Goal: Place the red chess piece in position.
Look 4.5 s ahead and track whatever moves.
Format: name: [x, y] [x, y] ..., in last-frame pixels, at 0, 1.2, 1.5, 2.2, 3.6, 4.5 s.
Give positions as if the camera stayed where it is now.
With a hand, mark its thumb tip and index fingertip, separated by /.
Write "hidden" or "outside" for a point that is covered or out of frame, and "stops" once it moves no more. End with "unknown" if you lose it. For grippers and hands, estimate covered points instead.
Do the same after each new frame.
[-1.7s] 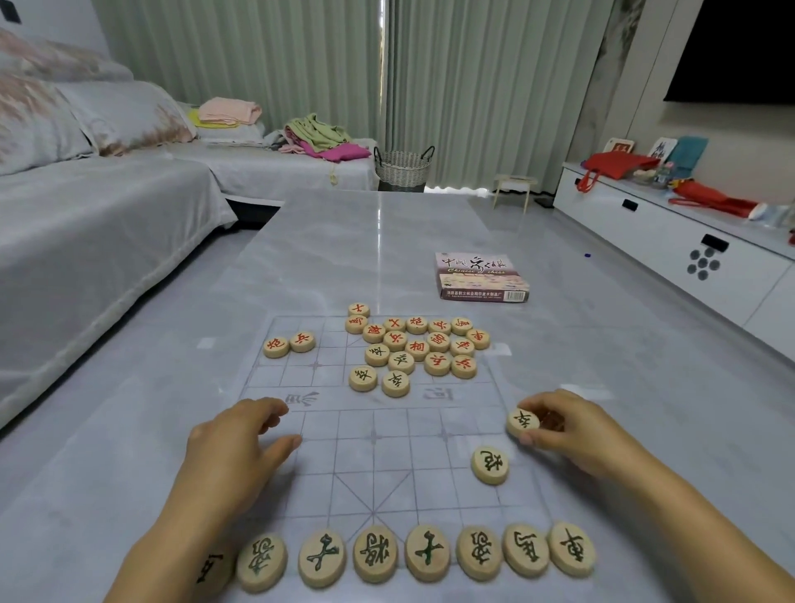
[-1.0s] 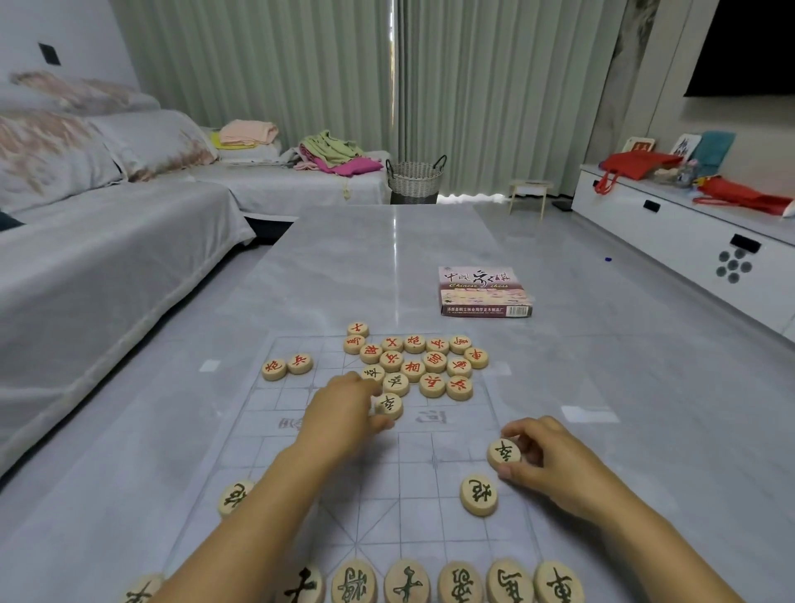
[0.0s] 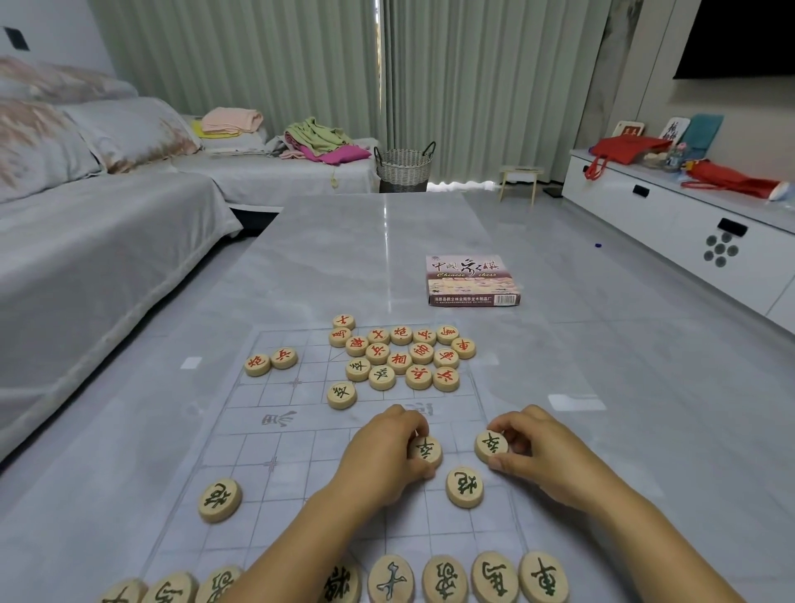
black soldier chess piece: [342, 394] [255, 448] [260, 455] [274, 454] stops
black soldier chess piece: [381, 377] [381, 377] [380, 375] [344, 435] [347, 454] [347, 454]
black soldier chess piece: [358, 368] [358, 368] [358, 368] [358, 368] [358, 368] [202, 462]
left hand: [437, 459]/[429, 423] [287, 439]/[239, 440] [219, 438]/[210, 416] [277, 467]/[285, 421] [249, 450]/[250, 413] [188, 474]/[198, 440]
right hand: [482, 450]/[481, 420] [445, 407]/[438, 395] [381, 377]/[370, 351] [342, 450]/[331, 414] [354, 382]/[358, 357] [198, 475]/[185, 438]

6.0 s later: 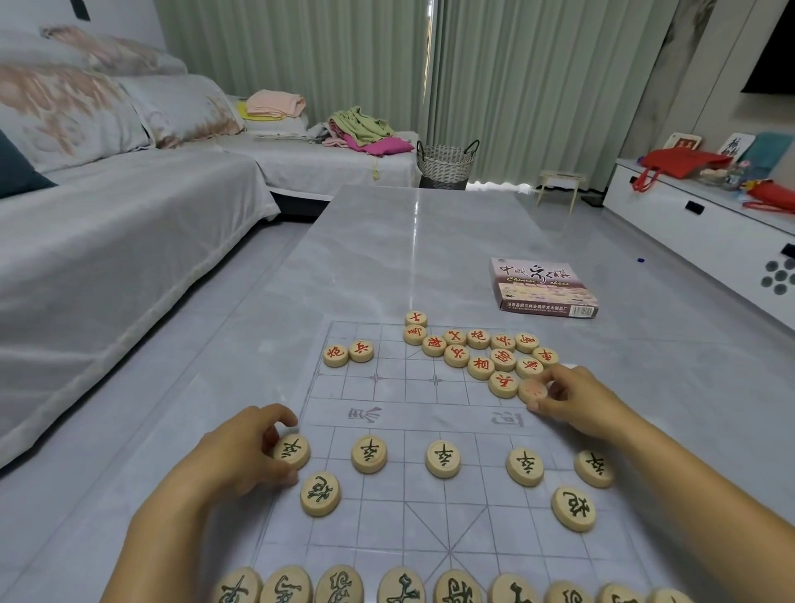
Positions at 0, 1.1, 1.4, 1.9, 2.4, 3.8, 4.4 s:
red cannon chess piece: [478, 338] [459, 331] [451, 339] [437, 356] stops
red horse chess piece: [527, 342] [469, 353] stops
red soldier chess piece: [457, 356] [457, 356] [427, 362] [424, 394] stops
red chariot chess piece: [545, 357] [494, 366] [494, 366] [494, 366] [488, 370] stops
red soldier chess piece: [533, 390] [524, 410] stops
left hand: [300, 472]/[300, 422] [308, 403]/[287, 359] [305, 400]/[284, 355] [315, 403]/[299, 368] [318, 408]/[300, 370] stops
right hand: [522, 400]/[533, 382] [450, 314]/[451, 298] [393, 337]/[386, 319] [513, 338]/[505, 341] [503, 372]/[496, 369] [503, 364]/[495, 363] [508, 370]/[503, 369]

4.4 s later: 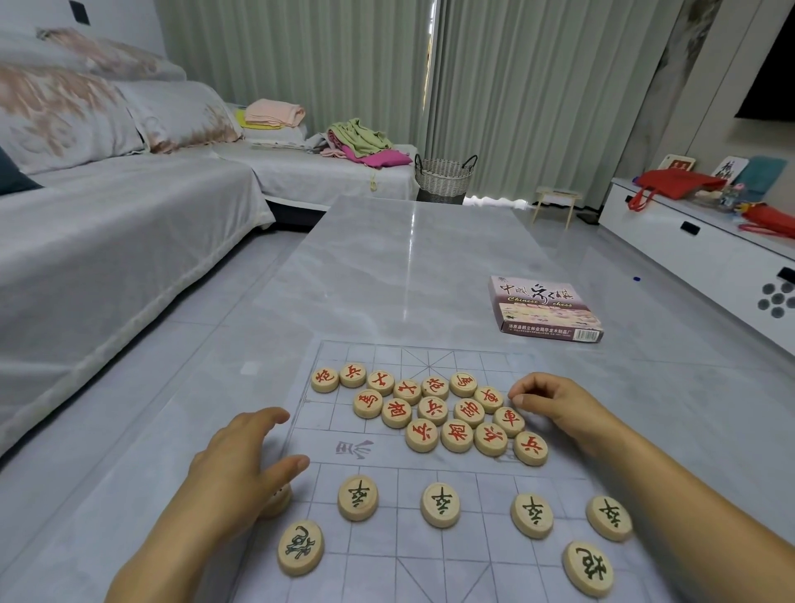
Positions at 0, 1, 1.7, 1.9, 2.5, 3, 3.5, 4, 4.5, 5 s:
red general chess piece: [468, 412] [456, 347] [428, 345] stops
left hand: [305, 448]/[288, 402] [317, 440]/[305, 397] [319, 440]/[307, 396] [322, 440]/[310, 396] [322, 437]/[309, 392] [320, 437]/[308, 394] [319, 441]/[306, 397] [318, 440]/[306, 399] [319, 446]/[307, 405] [366, 424]/[370, 398]
right hand: [512, 401]/[506, 400] [445, 351]/[452, 341] [427, 347]/[439, 324] [465, 351]/[466, 339] [421, 348]/[430, 331] [462, 356]/[468, 358] [458, 402]/[454, 378] [457, 403]/[459, 380] [503, 374]/[489, 368] [501, 399]/[501, 394]

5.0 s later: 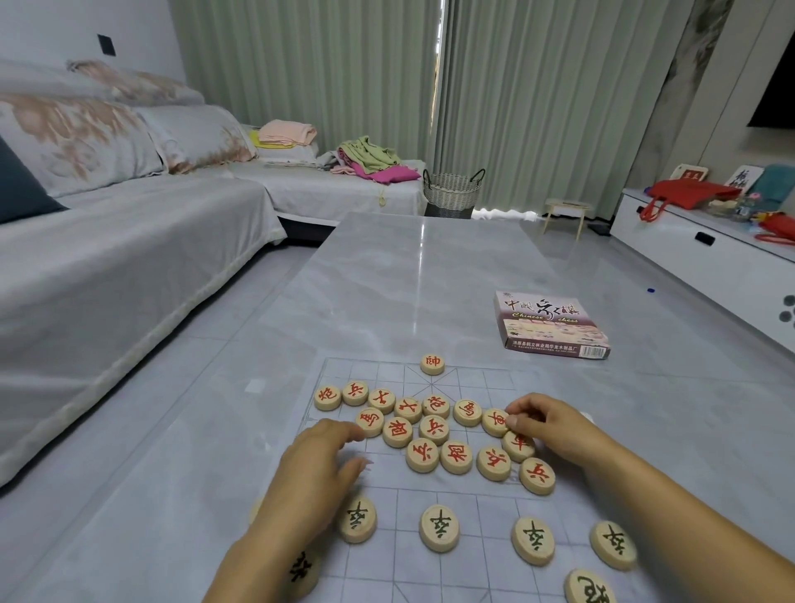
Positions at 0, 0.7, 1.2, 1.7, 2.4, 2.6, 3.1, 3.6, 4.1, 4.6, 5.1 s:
red advisor chess piece: [381, 400] [381, 400] [381, 400] [379, 399] [394, 368] [394, 367] [405, 360] stops
red advisor chess piece: [407, 409] [409, 415] [403, 418] [406, 408] [462, 366] stops
red cannon chess piece: [327, 398] [327, 398] [327, 398] hidden hidden hidden hidden hidden hidden [331, 397] [318, 418]
red soldier chess piece: [355, 393] [355, 393] [355, 393] [355, 393] [355, 393] [355, 393] [355, 393] [355, 393] [355, 393] [355, 393] [350, 424]
left hand: [364, 444]/[369, 418] [395, 403]/[419, 401] [322, 389]/[326, 375] [379, 400]/[385, 380] [399, 373]/[388, 352] [399, 378]/[391, 354] [406, 368]/[402, 346] [407, 367]/[403, 346] [404, 368]/[399, 336] [333, 377]/[343, 360] [315, 389]/[336, 381]
right hand: [503, 418]/[503, 413] [525, 418]/[516, 409] [515, 408]/[505, 401] [397, 407]/[408, 392] [456, 373]/[460, 350] [452, 371]/[459, 355] [450, 370]/[458, 354] [450, 369]/[458, 354] [450, 369]/[460, 349] [483, 346]/[472, 348] [492, 348]/[477, 348]

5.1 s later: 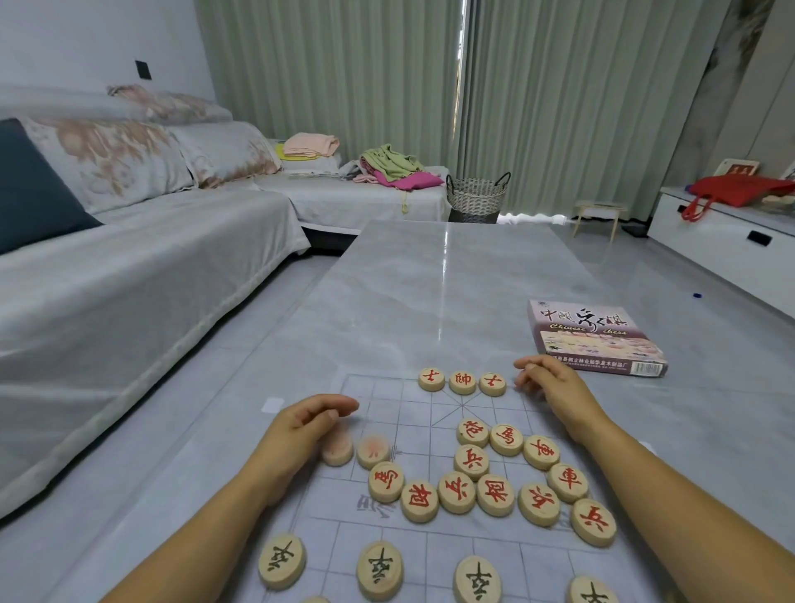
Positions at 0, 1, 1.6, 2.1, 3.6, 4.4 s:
red cannon chess piece: [337, 448] [331, 465] [336, 423] [368, 417] stops
red horse chess piece: [506, 439] [506, 439] [506, 439] [506, 439] [493, 457] hidden
left hand: [334, 411]/[357, 403] [340, 495]/[325, 442] [340, 427]/[339, 394] [372, 419]/[365, 393] [368, 428]/[367, 404] [368, 429]/[365, 402]
right hand: [530, 365]/[513, 366] [583, 435]/[570, 444] [577, 441]/[570, 445] [576, 441]/[569, 444] [499, 442]/[495, 442] [432, 461]/[427, 442]

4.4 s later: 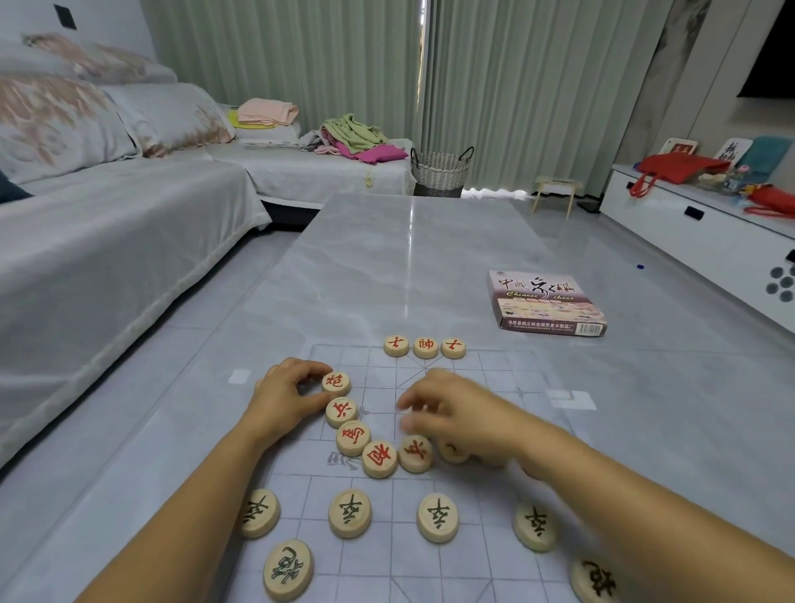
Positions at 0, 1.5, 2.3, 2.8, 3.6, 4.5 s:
red elephant chess piece: [453, 449] [480, 388] [489, 352] [483, 347] stops
left hand: [337, 393]/[333, 368] [336, 390]/[332, 367] [336, 392]/[334, 370] [336, 390]/[333, 370] [325, 350]/[331, 330] [348, 428]/[358, 391]
right hand: [397, 414]/[392, 399] [474, 397]/[477, 376] [474, 356]/[488, 343] [473, 346]/[483, 332] stops

